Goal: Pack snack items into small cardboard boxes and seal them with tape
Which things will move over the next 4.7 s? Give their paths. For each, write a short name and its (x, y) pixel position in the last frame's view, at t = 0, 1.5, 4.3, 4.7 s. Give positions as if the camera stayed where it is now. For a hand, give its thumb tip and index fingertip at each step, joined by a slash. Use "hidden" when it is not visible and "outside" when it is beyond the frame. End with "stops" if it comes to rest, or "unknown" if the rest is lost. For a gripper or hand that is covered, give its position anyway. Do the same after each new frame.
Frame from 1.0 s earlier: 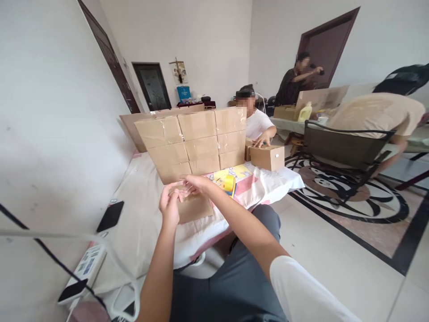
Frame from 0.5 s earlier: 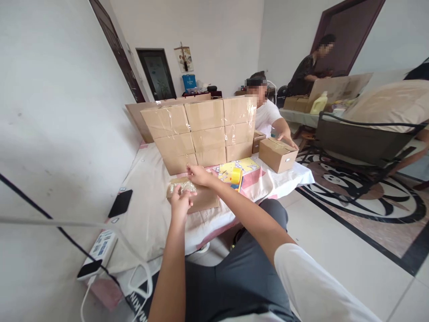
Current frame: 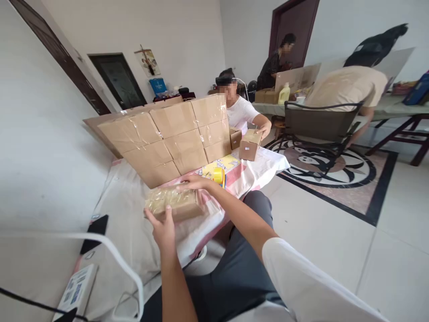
right hand: (178, 195)/(179, 180) (145, 183)/(139, 176) unknown

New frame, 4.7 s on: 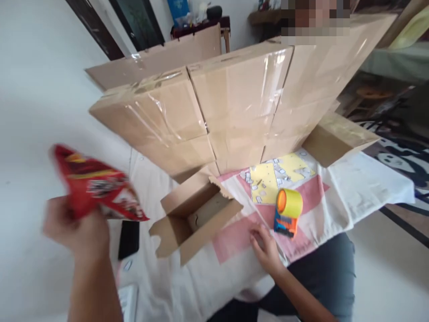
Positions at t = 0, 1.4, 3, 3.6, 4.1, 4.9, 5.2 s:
small cardboard box with flaps: (196, 215) (219, 244) (220, 231) (220, 231) (220, 231) (226, 250) (223, 236)
orange and blue dispenser with yellow tape: (287, 212) (287, 212) hidden outside (321, 292) (291, 205) (291, 205)
right hand: (253, 235)/(249, 233) (238, 228)/(227, 208) unknown

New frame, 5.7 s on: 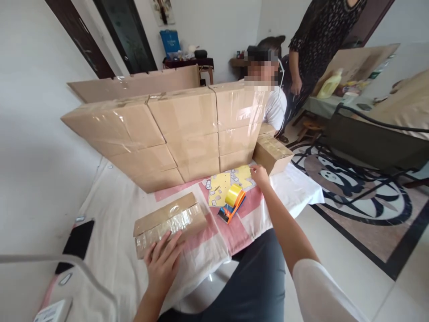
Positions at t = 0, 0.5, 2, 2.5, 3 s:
small cardboard box with flaps: (170, 226) (170, 226) (170, 226) (154, 232) (170, 234)
small white sticker: hidden hidden (195, 220) (193, 226) (191, 250)
left hand: (177, 247)/(186, 243) (176, 245)/(185, 247) (145, 255)/(151, 259) (142, 257)/(145, 252) unknown
right hand: (255, 169)/(252, 167) (252, 168)/(255, 167) (194, 219)/(199, 224) (189, 228)/(198, 222) (193, 247)/(196, 227)

